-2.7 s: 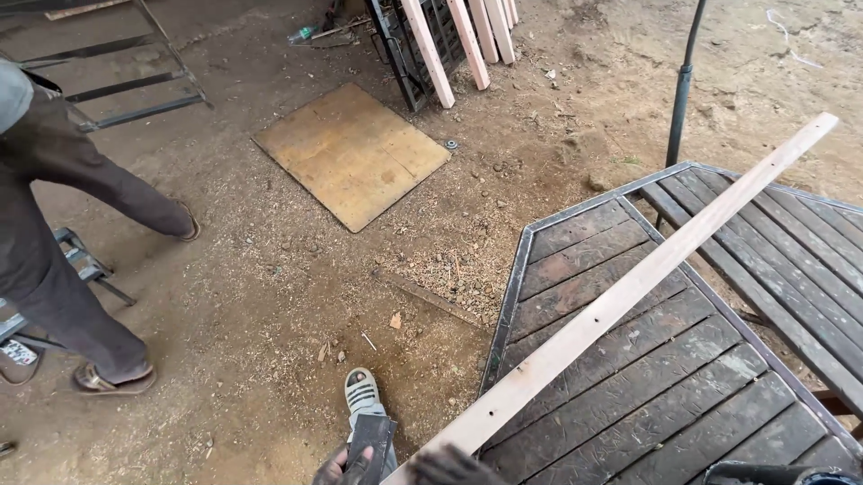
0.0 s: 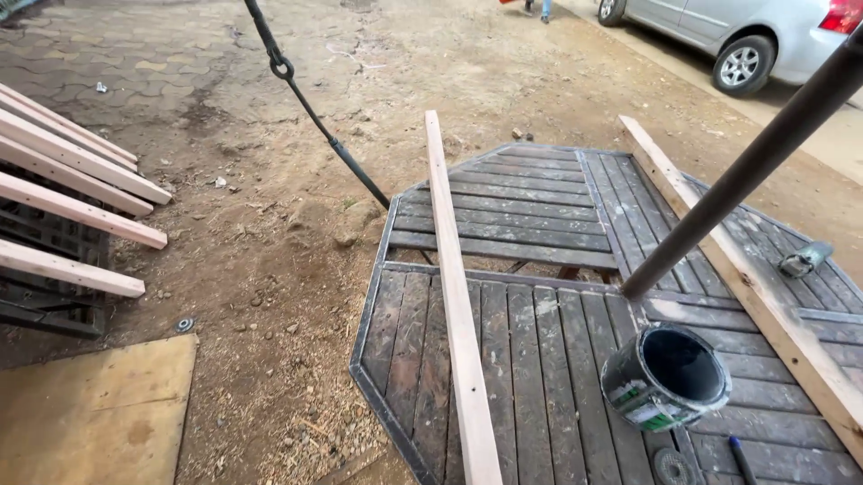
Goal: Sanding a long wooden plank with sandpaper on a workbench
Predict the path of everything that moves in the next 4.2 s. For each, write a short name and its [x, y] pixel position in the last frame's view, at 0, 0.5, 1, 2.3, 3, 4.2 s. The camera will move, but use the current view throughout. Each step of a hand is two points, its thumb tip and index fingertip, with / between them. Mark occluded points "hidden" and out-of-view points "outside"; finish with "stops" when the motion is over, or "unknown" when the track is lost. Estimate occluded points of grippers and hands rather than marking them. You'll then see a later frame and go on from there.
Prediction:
dark sandpaper piece: hidden hidden hidden [492, 471] [485, 480] outside

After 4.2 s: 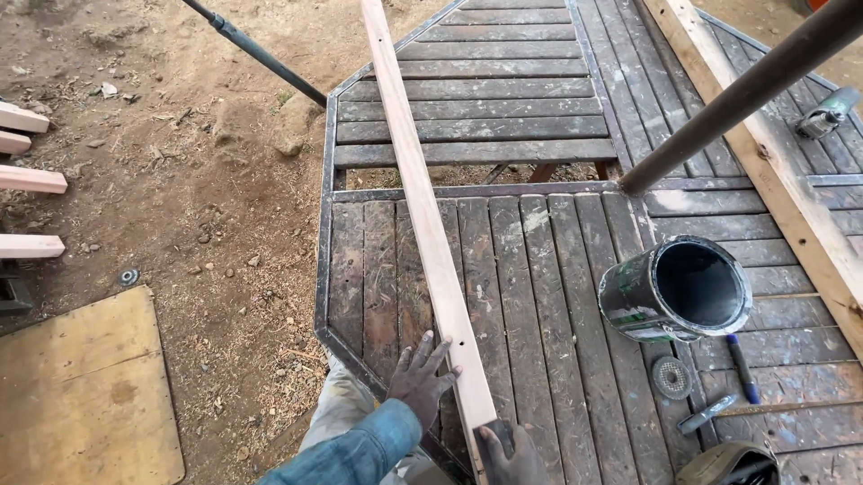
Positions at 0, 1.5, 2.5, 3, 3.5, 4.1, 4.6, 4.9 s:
dark sandpaper piece: [494, 438] [488, 423] [465, 365] [461, 335] [459, 335] [455, 328] [460, 337] [472, 379]
left hand: [433, 394]/[461, 374] [416, 388]/[454, 345] [407, 381]/[442, 335] [414, 377]/[442, 328] [408, 379]/[443, 331] [407, 355]/[431, 316] [401, 372]/[421, 323] [404, 364]/[418, 327]
right hand: [483, 429]/[496, 433] [478, 406]/[493, 416] [460, 347]/[470, 364] [455, 318]/[467, 332] [454, 317]/[467, 331] [449, 317]/[464, 325] [454, 320]/[466, 336] [466, 361]/[479, 380]

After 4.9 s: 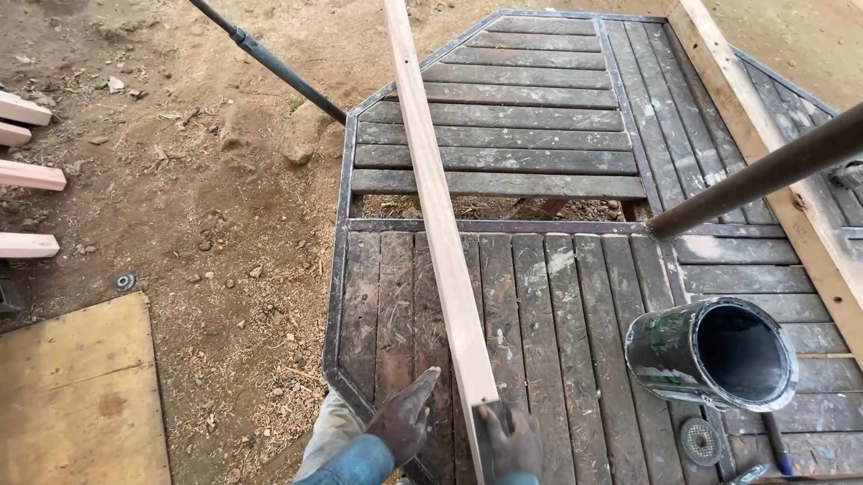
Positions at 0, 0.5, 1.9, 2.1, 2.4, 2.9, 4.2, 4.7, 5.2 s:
dark sandpaper piece: [489, 426] [478, 365] [491, 376] [461, 273] [482, 357] [472, 340] [501, 370] [514, 436] [493, 373]
left hand: [422, 411]/[437, 370] [390, 355]/[388, 325] [313, 305]/[318, 314] [325, 282]/[320, 292] [391, 267]/[375, 236] [395, 266]/[379, 235] stops
right hand: [485, 407]/[496, 425] [469, 349]/[484, 360] [480, 363]/[491, 365] [453, 257]/[465, 273] [472, 338]/[490, 342] [463, 322]/[473, 331] [496, 345]/[502, 357] [523, 404]/[525, 407] [494, 345]/[495, 349]

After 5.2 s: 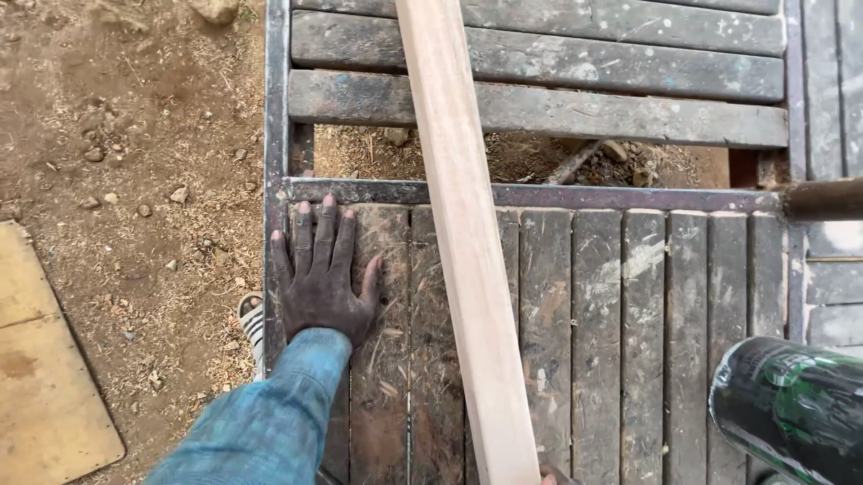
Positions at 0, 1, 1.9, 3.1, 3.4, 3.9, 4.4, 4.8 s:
dark sandpaper piece: [517, 414] [471, 242] [511, 321] [489, 364] hidden hidden hidden hidden
right hand: [536, 412]/[531, 402] [499, 214]/[497, 215] [544, 238]/[529, 269] [472, 325]/[489, 359] [447, 306]/[478, 344] [440, 278]/[465, 311] [404, 143]/[435, 179] [412, 273]/[441, 304]

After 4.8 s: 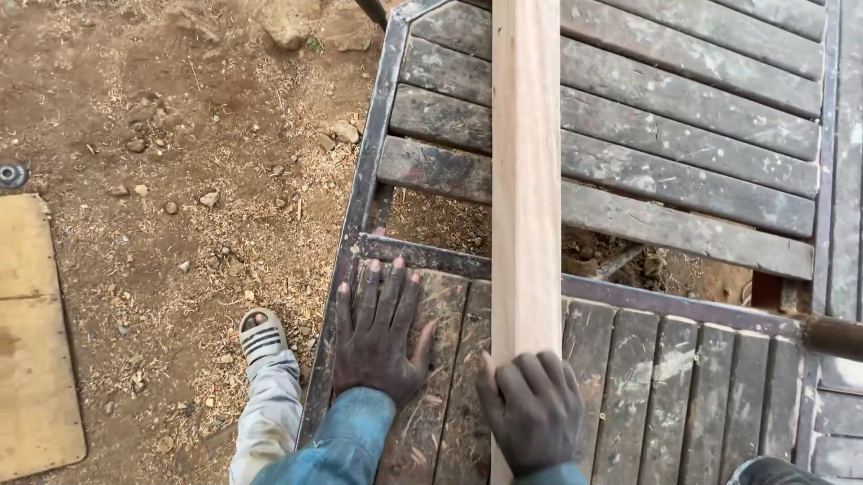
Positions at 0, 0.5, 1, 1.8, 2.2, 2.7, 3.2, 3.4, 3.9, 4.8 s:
right hand: [480, 356]/[503, 391] [484, 422]/[509, 454] [495, 377]/[516, 408] [474, 219]/[497, 248] [496, 268]/[518, 307] [514, 182]/[528, 223] [514, 140]/[533, 182] [508, 202]/[523, 239] [503, 138]/[522, 178] [532, 232]/[546, 277]

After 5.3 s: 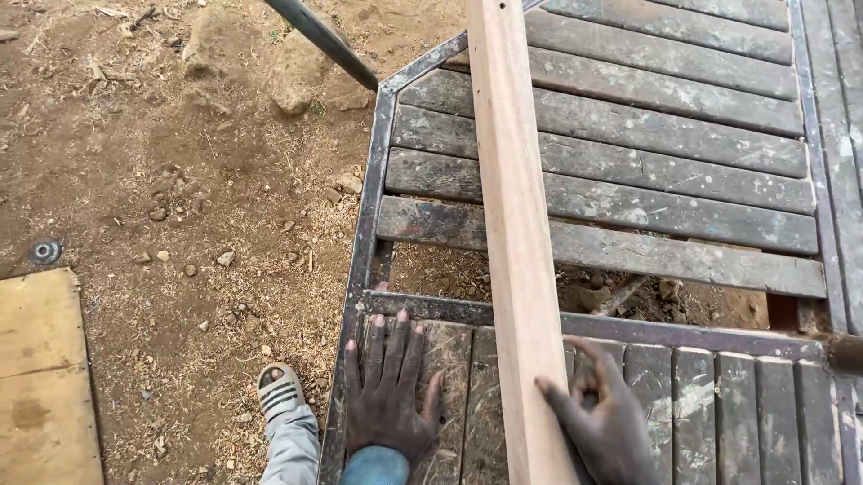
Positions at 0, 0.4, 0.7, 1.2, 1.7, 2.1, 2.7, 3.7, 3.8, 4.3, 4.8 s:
dark sandpaper piece: hidden hidden hidden [561, 453] [545, 346] [541, 338] [532, 248] [533, 255] [540, 282] [535, 302] [536, 191]
left hand: [441, 377]/[419, 327] [442, 377]/[422, 326] [443, 377]/[422, 327] [443, 376]/[423, 326] [445, 378]/[422, 327] [446, 376]/[420, 325] [444, 376]/[420, 326] [496, 296]/[470, 229] [497, 297]/[471, 229] [496, 285]/[470, 212] [497, 285]/[475, 207]
right hand: [542, 384]/[568, 348] [527, 339]/[558, 291] [553, 328]/[562, 309] [571, 386]/[566, 383] [558, 324]/[567, 304] [566, 245]/[567, 268] [533, 152]/[540, 173] [546, 160]/[552, 179] [549, 193]/[556, 210] [545, 214]/[552, 234] [546, 120]/[545, 131]

